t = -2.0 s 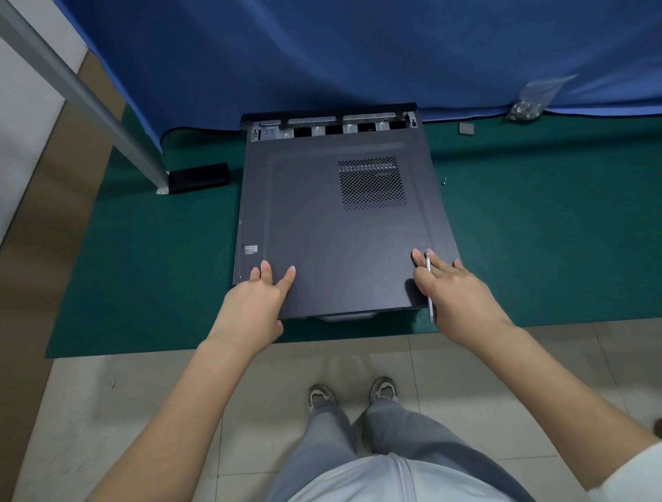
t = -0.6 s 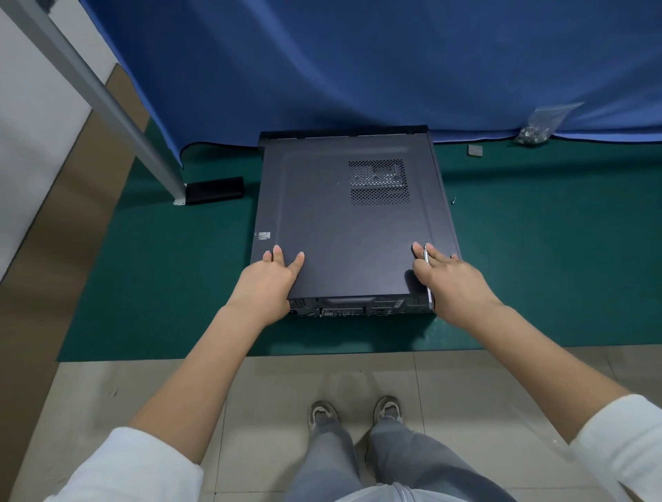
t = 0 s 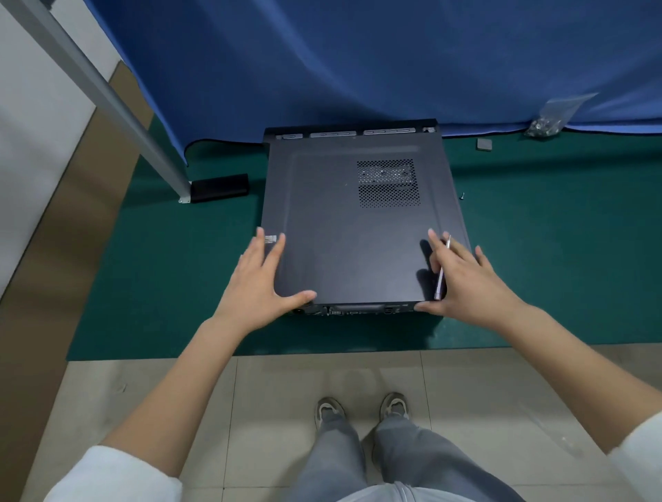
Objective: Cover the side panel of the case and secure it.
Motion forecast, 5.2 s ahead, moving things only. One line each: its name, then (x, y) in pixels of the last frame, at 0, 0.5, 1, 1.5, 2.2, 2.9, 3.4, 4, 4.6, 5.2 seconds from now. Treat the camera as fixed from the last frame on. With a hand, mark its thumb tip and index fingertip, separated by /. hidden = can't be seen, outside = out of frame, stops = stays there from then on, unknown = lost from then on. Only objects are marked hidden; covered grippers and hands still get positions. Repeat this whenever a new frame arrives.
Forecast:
slim silver screwdriver: (443, 269) (452, 271) (450, 272) (448, 273) (445, 261) (460, 263) (478, 272) (483, 277) (468, 238) (334, 164)
left hand: (316, 296)/(283, 231) (304, 305)/(307, 239) (286, 296)/(308, 240) (297, 308)/(300, 246) (297, 298)/(306, 233) (308, 300)/(281, 240) (291, 291)/(252, 260) (277, 293)/(253, 263) (267, 281)/(253, 266) (235, 224)/(246, 219)
right hand: (415, 310)/(428, 255) (462, 289)/(452, 276) (455, 298)/(448, 283) (452, 299)/(446, 282) (443, 289)/(440, 265) (431, 301)/(445, 260) (437, 290)/(470, 273) (476, 289)/(476, 282) (434, 254)/(447, 238) (321, 169)/(324, 168)

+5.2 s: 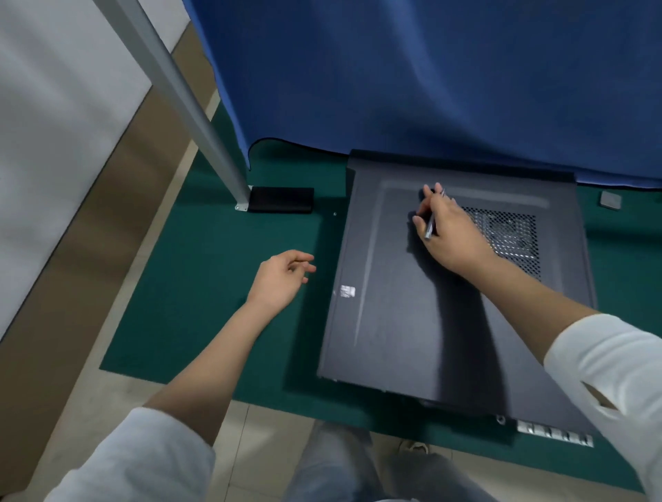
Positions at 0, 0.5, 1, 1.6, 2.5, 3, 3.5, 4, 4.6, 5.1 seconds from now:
slim silver screwdriver: (434, 215) (434, 221) (435, 221) (526, 290) (614, 463) (572, 490) (580, 493) (586, 489) stops
small metal screw: (335, 214) (335, 214) (337, 206) (390, 256) (558, 413) (580, 449) (590, 444) stops
left hand: (300, 265)/(313, 261) (323, 217)/(323, 213) (330, 207)/(331, 207) (435, 262)/(436, 258) (558, 416)/(556, 403) (583, 442)/(598, 457) (592, 450)/(600, 457) (590, 445)/(593, 444) (588, 445)/(592, 443) (595, 447)/(601, 447)
right hand: (416, 219)/(419, 217) (418, 222)/(421, 224) (417, 224)/(419, 222) (522, 271)/(499, 267) (598, 452)/(603, 454) (562, 482)/(557, 499) (563, 486)/outside (566, 481)/(582, 499) (567, 480)/(583, 501) (574, 478)/(573, 496)

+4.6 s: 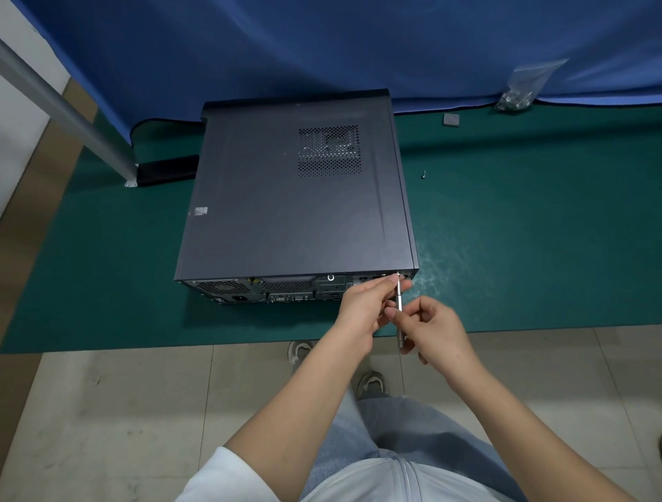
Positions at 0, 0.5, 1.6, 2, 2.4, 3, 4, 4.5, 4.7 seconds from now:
left hand: (398, 278)/(404, 278) (400, 277)/(405, 276) (413, 277)/(410, 280) (413, 284)/(408, 288) (408, 281)/(405, 283) (411, 284)/(410, 288) (384, 264)/(390, 249) (362, 273)/(384, 253) (364, 274)/(383, 252)
right hand: (386, 309)/(398, 321) (390, 306)/(391, 320) (391, 302)/(401, 310) (390, 306)/(399, 308) (389, 302)/(390, 310) (386, 312)/(394, 313) (397, 295)/(396, 303) (401, 293)/(392, 300) (395, 286)/(383, 301)

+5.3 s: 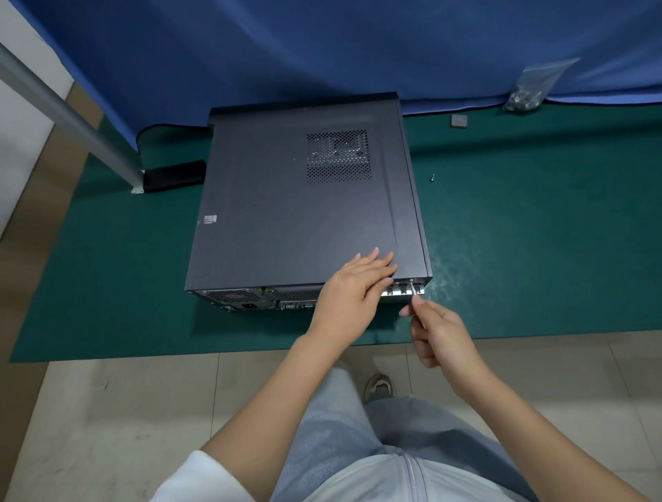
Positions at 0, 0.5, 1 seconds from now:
slim silver screwdriver: (420, 313) (268, 214) (192, 248)
left hand: (386, 276)/(394, 262) (262, 200)/(275, 200) (202, 237)/(193, 240)
right hand: (413, 297)/(404, 315) (311, 220)/(300, 218) (299, 191)/(308, 195)

